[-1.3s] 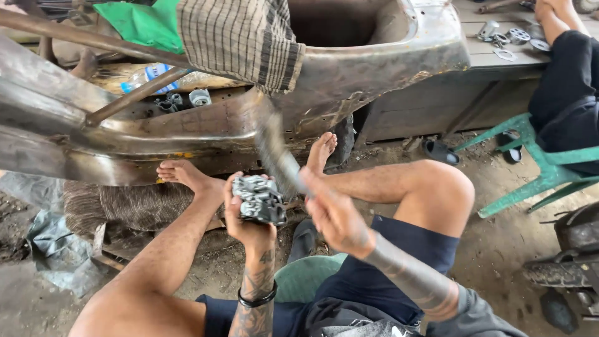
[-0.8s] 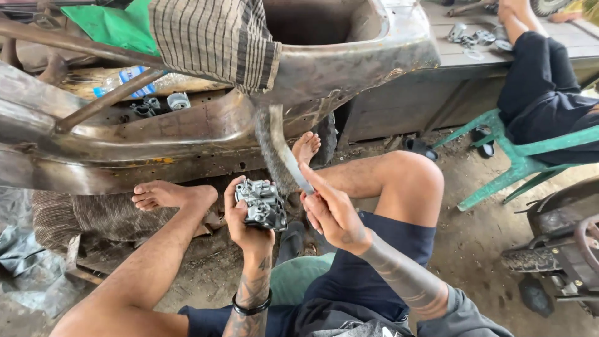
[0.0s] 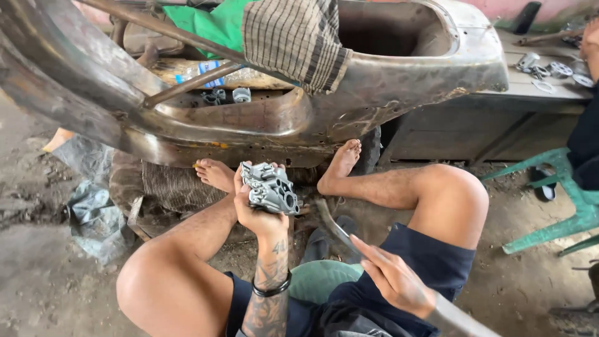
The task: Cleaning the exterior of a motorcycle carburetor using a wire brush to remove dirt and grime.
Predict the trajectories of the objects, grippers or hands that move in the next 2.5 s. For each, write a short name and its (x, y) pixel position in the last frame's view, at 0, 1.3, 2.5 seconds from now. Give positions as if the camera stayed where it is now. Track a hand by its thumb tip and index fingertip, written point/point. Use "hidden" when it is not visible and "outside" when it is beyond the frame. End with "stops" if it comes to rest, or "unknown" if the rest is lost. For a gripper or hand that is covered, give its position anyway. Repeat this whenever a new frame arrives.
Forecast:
metal motorcycle carburetor: (270, 189) (312, 197) (284, 189)
wire brush: (341, 232) (354, 134) (318, 194)
left hand: (251, 188)/(256, 166) (293, 188)/(295, 168) (261, 187)/(275, 164)
right hand: (364, 259)/(354, 230) (370, 192)/(366, 156) (358, 228)/(348, 201)

